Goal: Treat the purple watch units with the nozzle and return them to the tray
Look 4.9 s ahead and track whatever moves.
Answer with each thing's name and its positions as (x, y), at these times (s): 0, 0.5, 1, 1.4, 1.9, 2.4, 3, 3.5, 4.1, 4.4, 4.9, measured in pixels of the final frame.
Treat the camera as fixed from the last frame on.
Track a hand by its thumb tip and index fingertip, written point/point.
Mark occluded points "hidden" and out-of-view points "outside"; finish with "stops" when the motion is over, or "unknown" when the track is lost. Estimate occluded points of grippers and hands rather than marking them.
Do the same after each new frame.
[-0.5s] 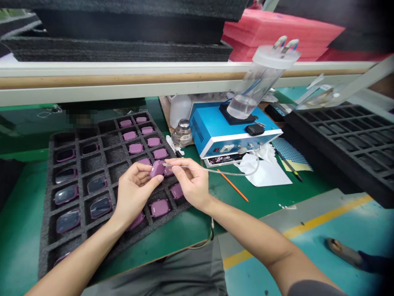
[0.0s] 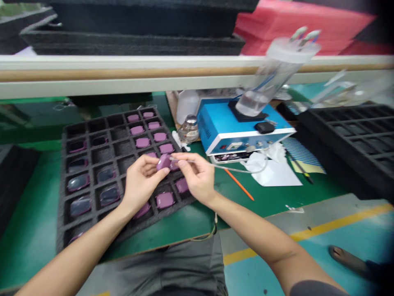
metal nozzle with clear hose: (178, 160) (182, 164) (181, 168) (179, 171) (182, 161) (180, 161) (179, 160) stops
purple watch unit: (164, 162) (143, 183) stops
purple watch unit: hidden (120, 226) (120, 226) (122, 220) (166, 162) (166, 161) (169, 162) (170, 162) (168, 162) (167, 161) (166, 159)
left hand: (175, 167)/(164, 163) (134, 188)/(139, 180) (117, 213)/(121, 198) (118, 234)/(126, 224) (172, 166)/(166, 156) (168, 164)/(164, 159) (174, 170)/(168, 163) (175, 170)/(168, 163) (174, 169)/(166, 161) stops
right hand: (183, 159)/(179, 157) (183, 167)/(180, 162) (187, 167)/(182, 164) (187, 169)/(184, 165) (187, 163)/(182, 160) (186, 162)/(181, 159) (185, 162)/(181, 159) (185, 162)/(180, 159) (182, 160)/(178, 157) stops

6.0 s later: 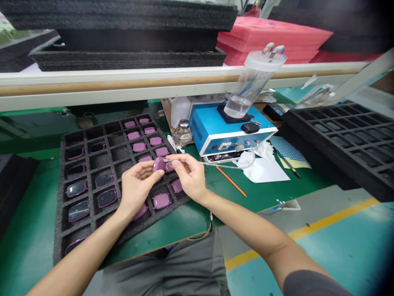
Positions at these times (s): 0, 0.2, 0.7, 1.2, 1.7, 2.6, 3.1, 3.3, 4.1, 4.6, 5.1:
metal nozzle with clear hose: (172, 161) (173, 161) (173, 161) (171, 166) (165, 165) (166, 164) (165, 160) stops
purple watch unit: (159, 165) (159, 165) (160, 165) (133, 168) stops
purple watch unit: (106, 197) (106, 197) (106, 197) (106, 197) (106, 197) (156, 166) (155, 164) (155, 164) (154, 164) (153, 163) (152, 161)
left hand: (167, 173)/(159, 164) (167, 173)/(160, 164) (167, 172)/(159, 164) (125, 171)/(129, 165) (93, 204)/(85, 187) (160, 170)/(155, 161) (158, 168)/(154, 161) (158, 168)/(153, 161) (158, 168)/(153, 159) (157, 167)/(152, 157) (158, 165)/(150, 156)

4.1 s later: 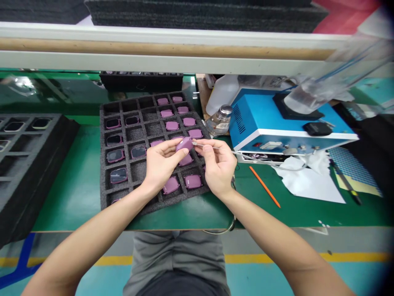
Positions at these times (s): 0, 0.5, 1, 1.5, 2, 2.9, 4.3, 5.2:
metal nozzle with clear hose: (199, 144) (200, 143) (202, 142) (201, 141) (202, 141) (198, 146) (201, 155) (202, 144)
purple watch unit: (185, 146) (184, 144) (183, 142) (183, 142) (183, 142) (148, 131) (153, 135) (153, 135)
purple watch unit: (138, 151) (138, 151) (138, 151) (138, 151) (138, 151) hidden hidden (185, 144)
black foam compartment tray: (156, 145) (156, 145) (156, 145) (156, 145) (156, 145) (156, 145) (158, 155) (161, 152)
left hand: (191, 150)/(185, 140) (191, 150)/(185, 138) (192, 147)/(183, 136) (192, 147)/(183, 136) (193, 148)/(183, 136) (153, 136)/(151, 126) (145, 156)/(148, 146) (193, 151)/(185, 139)

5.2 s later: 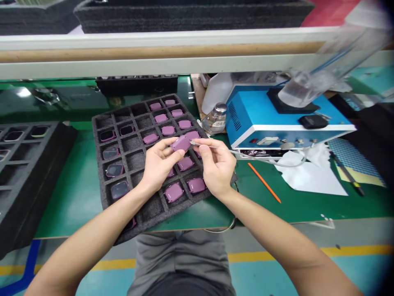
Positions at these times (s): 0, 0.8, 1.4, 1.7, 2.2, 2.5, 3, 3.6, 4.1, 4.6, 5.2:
purple watch unit: (181, 145) (181, 145) (182, 143) (182, 142) (182, 142) (182, 142) (182, 142) (181, 142) (181, 142) (183, 142) (144, 123)
left hand: (188, 151)/(180, 140) (189, 153)/(181, 140) (189, 152)/(181, 138) (190, 151)/(182, 137) (189, 151)/(182, 137) (189, 151)/(182, 137) (190, 152)/(181, 137) (190, 152)/(182, 137) (189, 151)/(181, 137) (189, 151)/(182, 137) (144, 130)/(144, 119)

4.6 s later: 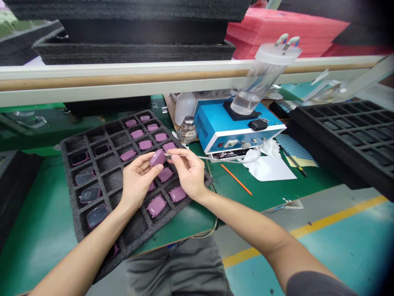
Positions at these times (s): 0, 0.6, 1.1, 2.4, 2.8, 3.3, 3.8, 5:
metal nozzle with clear hose: (172, 155) (167, 165) (169, 167) (170, 164) (173, 158) (171, 158) stops
purple watch unit: (158, 158) (119, 144) stops
purple watch unit: (102, 150) hidden hidden (136, 151) (154, 159) (155, 159) (156, 159) (157, 157)
left hand: (163, 166)/(156, 154) (119, 151)/(119, 140) (130, 161)/(130, 159) (137, 153)/(135, 142) (160, 161)/(151, 150) (163, 164)/(155, 156) stops
right hand: (172, 155)/(168, 153) (171, 165)/(168, 163) (170, 167)/(167, 165) (173, 163)/(170, 162) (176, 158)/(172, 156) (175, 159)/(171, 156) (175, 159)/(171, 156) (173, 155)/(169, 153)

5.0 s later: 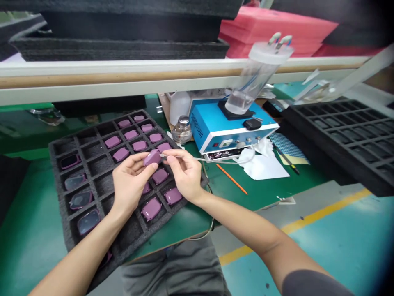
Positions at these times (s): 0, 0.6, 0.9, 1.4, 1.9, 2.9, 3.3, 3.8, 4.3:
metal nozzle with clear hose: (167, 156) (167, 155) (166, 156) (166, 156) (166, 156) (167, 155) (169, 161) (165, 167) (166, 172)
purple watch unit: (152, 159) (152, 157) (152, 158) (152, 158) (152, 158) (153, 158) (149, 161) (103, 140) (109, 137)
purple watch unit: (106, 258) (106, 258) (106, 258) (106, 258) (106, 258) (106, 258) (106, 258) (106, 258) (109, 250)
left hand: (160, 164)/(150, 154) (161, 164)/(150, 154) (160, 164)/(149, 154) (161, 165)/(149, 154) (160, 164)/(149, 154) (160, 164)/(149, 154) (149, 165)/(146, 156) (108, 138)/(106, 132) (99, 287)/(105, 259)
right hand: (169, 157)/(165, 154) (168, 157)/(165, 154) (168, 157)/(164, 154) (167, 157)/(164, 154) (168, 157)/(163, 154) (167, 157)/(164, 154) (169, 162)/(165, 160) (166, 168)/(164, 166) (167, 171)/(165, 170)

